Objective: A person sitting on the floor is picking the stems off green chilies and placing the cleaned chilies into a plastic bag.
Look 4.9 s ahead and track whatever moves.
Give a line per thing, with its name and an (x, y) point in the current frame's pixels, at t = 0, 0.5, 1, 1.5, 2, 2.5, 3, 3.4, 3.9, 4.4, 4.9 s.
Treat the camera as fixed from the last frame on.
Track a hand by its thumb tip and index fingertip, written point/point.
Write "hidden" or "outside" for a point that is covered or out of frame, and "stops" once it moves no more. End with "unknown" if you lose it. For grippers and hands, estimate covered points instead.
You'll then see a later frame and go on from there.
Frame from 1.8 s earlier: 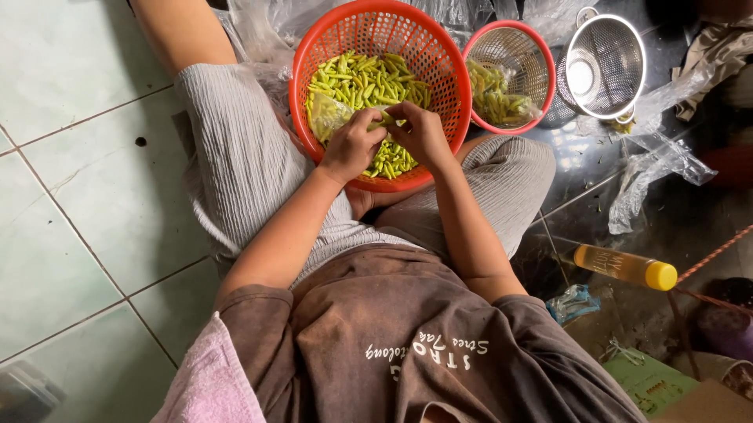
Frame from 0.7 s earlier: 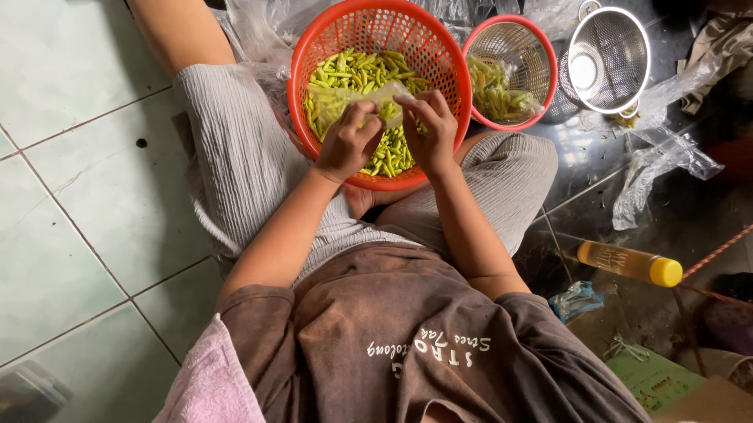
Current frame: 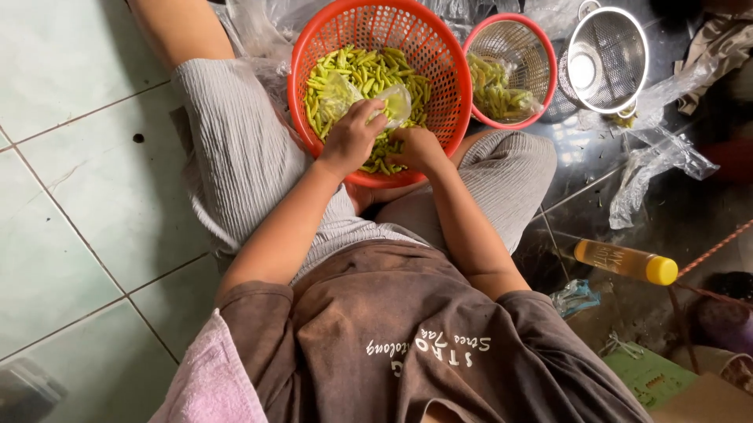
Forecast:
clear plastic bag of chilies: (365, 101) (360, 103) (359, 109) (364, 106) (368, 106) (370, 105) (368, 105) (366, 105) (361, 107) (362, 106) (410, 113)
left hand: (379, 124)/(381, 123) (367, 129)/(384, 127) (394, 133)/(396, 125) (389, 129)/(390, 127) (389, 130)/(387, 129) (390, 127)/(386, 127) (393, 126)/(389, 127) (394, 127)/(390, 128) (394, 131)/(391, 132) (392, 128)/(387, 126) (414, 131)/(404, 134)
right hand: (387, 163)/(395, 144) (394, 151)/(393, 139) (408, 110)/(406, 99) (419, 105)/(418, 100) (390, 143)/(414, 114) (391, 138)/(404, 124) (423, 129)/(422, 109) (435, 110)/(434, 99) (405, 126)/(393, 108) (418, 129)/(396, 122) (430, 127)/(428, 122)

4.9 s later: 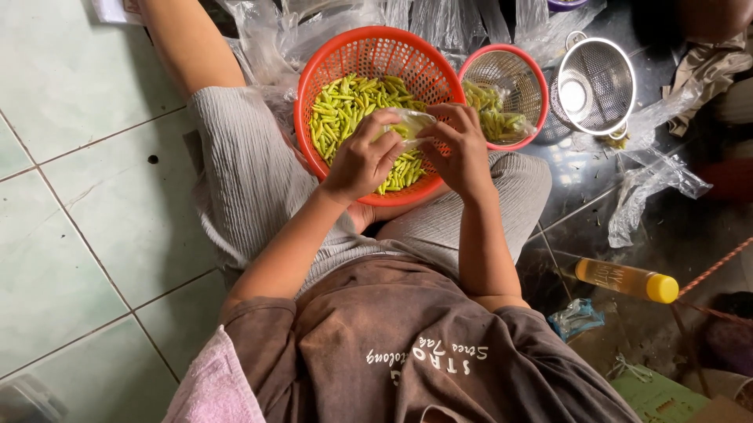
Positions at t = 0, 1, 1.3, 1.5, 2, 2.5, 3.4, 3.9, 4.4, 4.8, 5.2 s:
clear plastic bag of chilies: (402, 127) (421, 166) (412, 141) (446, 145) (400, 131) (356, 107) (379, 168) (387, 166) (378, 166) (382, 165) (384, 155)
left hand: (406, 143)/(397, 146) (407, 189)/(406, 189) (398, 158)/(399, 172) (396, 162)/(390, 167) (366, 130)/(380, 159) (354, 122)/(359, 140) (366, 150)/(371, 149) (381, 156)/(382, 153) (373, 146)/(374, 148) (374, 149)/(380, 138) (369, 144)/(371, 139)
right hand: (422, 140)/(420, 135) (476, 123)/(476, 127) (470, 110)/(482, 110) (379, 166)/(385, 128) (370, 151)/(383, 152) (376, 150)/(381, 155) (380, 143)/(378, 140) (391, 141)/(382, 137) (372, 148)/(375, 143) (378, 149)/(378, 137) (377, 145)/(393, 128)

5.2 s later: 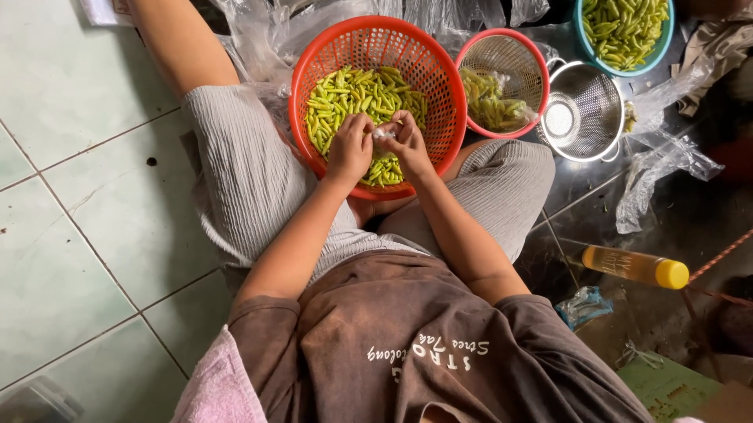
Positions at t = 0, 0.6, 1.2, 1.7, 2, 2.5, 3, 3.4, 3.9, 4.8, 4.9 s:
clear plastic bag of chilies: (382, 147) (383, 148) (384, 157) (391, 155) (511, 82) (515, 88) stops
clear plastic bag of chilies: hidden hidden hidden hidden (255, 48) (325, 91) (329, 119) (335, 104) (366, 100) (366, 121) (372, 121)
left hand: (368, 136)/(370, 130) (371, 136)/(371, 131) (381, 140)/(378, 141) (348, 99)/(347, 102) (271, 102)/(267, 71) (378, 143)/(374, 141) (372, 134)/(368, 137) (359, 133)/(361, 130) (368, 142)/(369, 134) (361, 140)/(360, 143) (360, 137)/(356, 139)
right hand: (376, 136)/(392, 118) (379, 140)/(391, 120) (384, 131)/(376, 126) (396, 120)/(385, 124) (522, 111)/(503, 89) (368, 141)/(372, 125) (377, 135)/(383, 122) (368, 142)/(372, 123) (383, 137)/(387, 123) (375, 138)/(388, 133) (374, 141)/(382, 130)

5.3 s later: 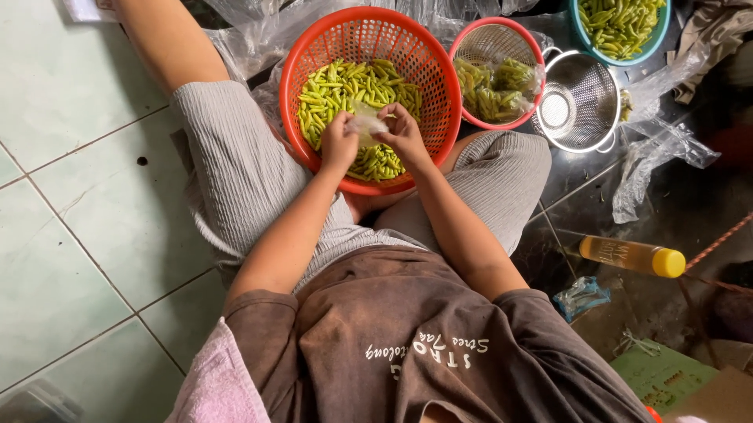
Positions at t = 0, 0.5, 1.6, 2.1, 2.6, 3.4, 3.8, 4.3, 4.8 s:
clear plastic bag of chilies: (366, 121) (366, 113) (350, 91) (346, 89) (337, 82) (356, 100) (368, 109) (376, 114) (373, 116)
left hand: (353, 129)/(357, 122) (370, 135)/(378, 131) (346, 116)/(351, 105) (347, 115)/(350, 104) (339, 112)/(341, 93) (352, 118)/(353, 114) (359, 130)/(363, 121) (363, 130)/(369, 130) (375, 132)/(374, 129)
right hand: (368, 135)/(374, 114) (379, 133)/(381, 127) (366, 141)/(384, 109) (358, 150)/(378, 110) (378, 138)/(374, 116) (373, 145)/(373, 125) (396, 125)/(400, 115) (402, 100)/(404, 87) (379, 125)/(375, 99)

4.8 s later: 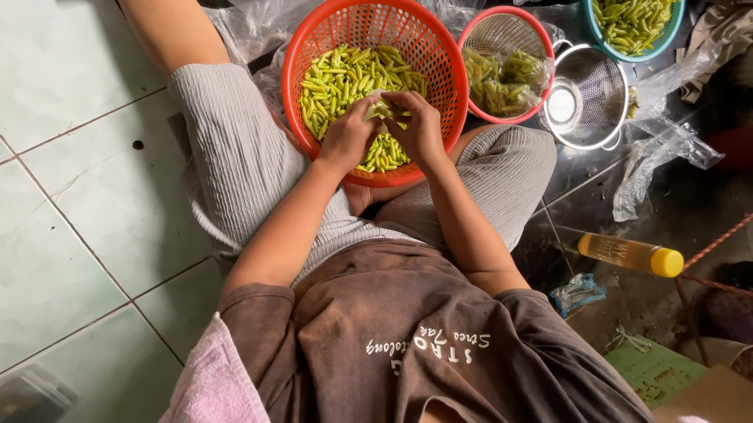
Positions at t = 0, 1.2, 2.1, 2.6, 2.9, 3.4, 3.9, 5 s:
clear plastic bag of chilies: (378, 108) (378, 95) (375, 102) (377, 101) (378, 102) (376, 101) (373, 98) (363, 84)
left hand: (379, 125)/(377, 122) (371, 111)/(374, 90) (376, 116)/(374, 114) (375, 119)/(374, 116) (376, 119)/(375, 116) (379, 120)/(378, 120) (379, 107)/(374, 85) (358, 104)/(359, 108)
right hand: (385, 118)/(382, 91) (377, 140)/(397, 112) (408, 112)/(408, 103) (415, 109)/(416, 100) (421, 97)/(422, 89) (390, 116)/(384, 89) (389, 97)/(390, 86) (391, 144)/(381, 128)

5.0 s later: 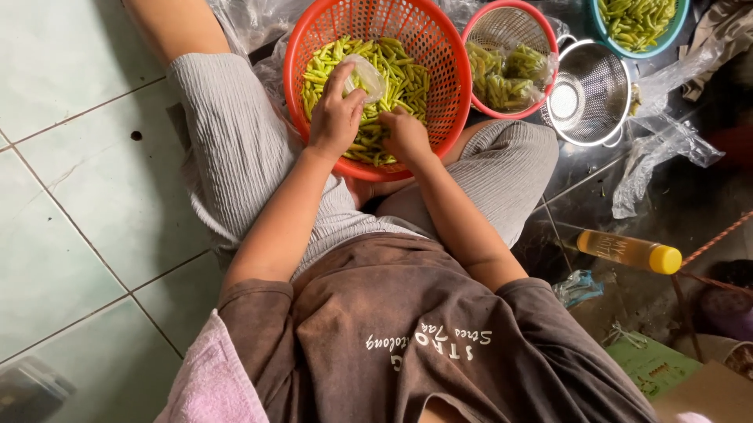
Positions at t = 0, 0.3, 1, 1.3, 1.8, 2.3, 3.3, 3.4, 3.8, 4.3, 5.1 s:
clear plastic bag of chilies: (364, 79) (376, 89) (377, 92) (376, 92) (377, 93) (378, 95) (348, 55) (337, 46) (327, 50) (350, 58) (369, 87)
left hand: (358, 99)/(359, 103) (370, 107)/(373, 110) (371, 110)/(375, 109) (370, 111)/(374, 111) (372, 111)/(374, 114) (377, 110)/(376, 81) (342, 74)/(351, 79) (333, 79)/(341, 72) (332, 77)/(334, 72) (354, 81)/(353, 82) (359, 104)/(364, 103)
right hand: (391, 140)/(381, 124) (402, 122)/(399, 113) (397, 138)/(404, 98) (399, 139)/(396, 124) (413, 113)/(412, 101) (390, 104)/(385, 87) (380, 68)/(382, 58) (348, 85)/(348, 58) (333, 124)/(336, 103) (408, 116)/(387, 98) (401, 117)/(401, 95)

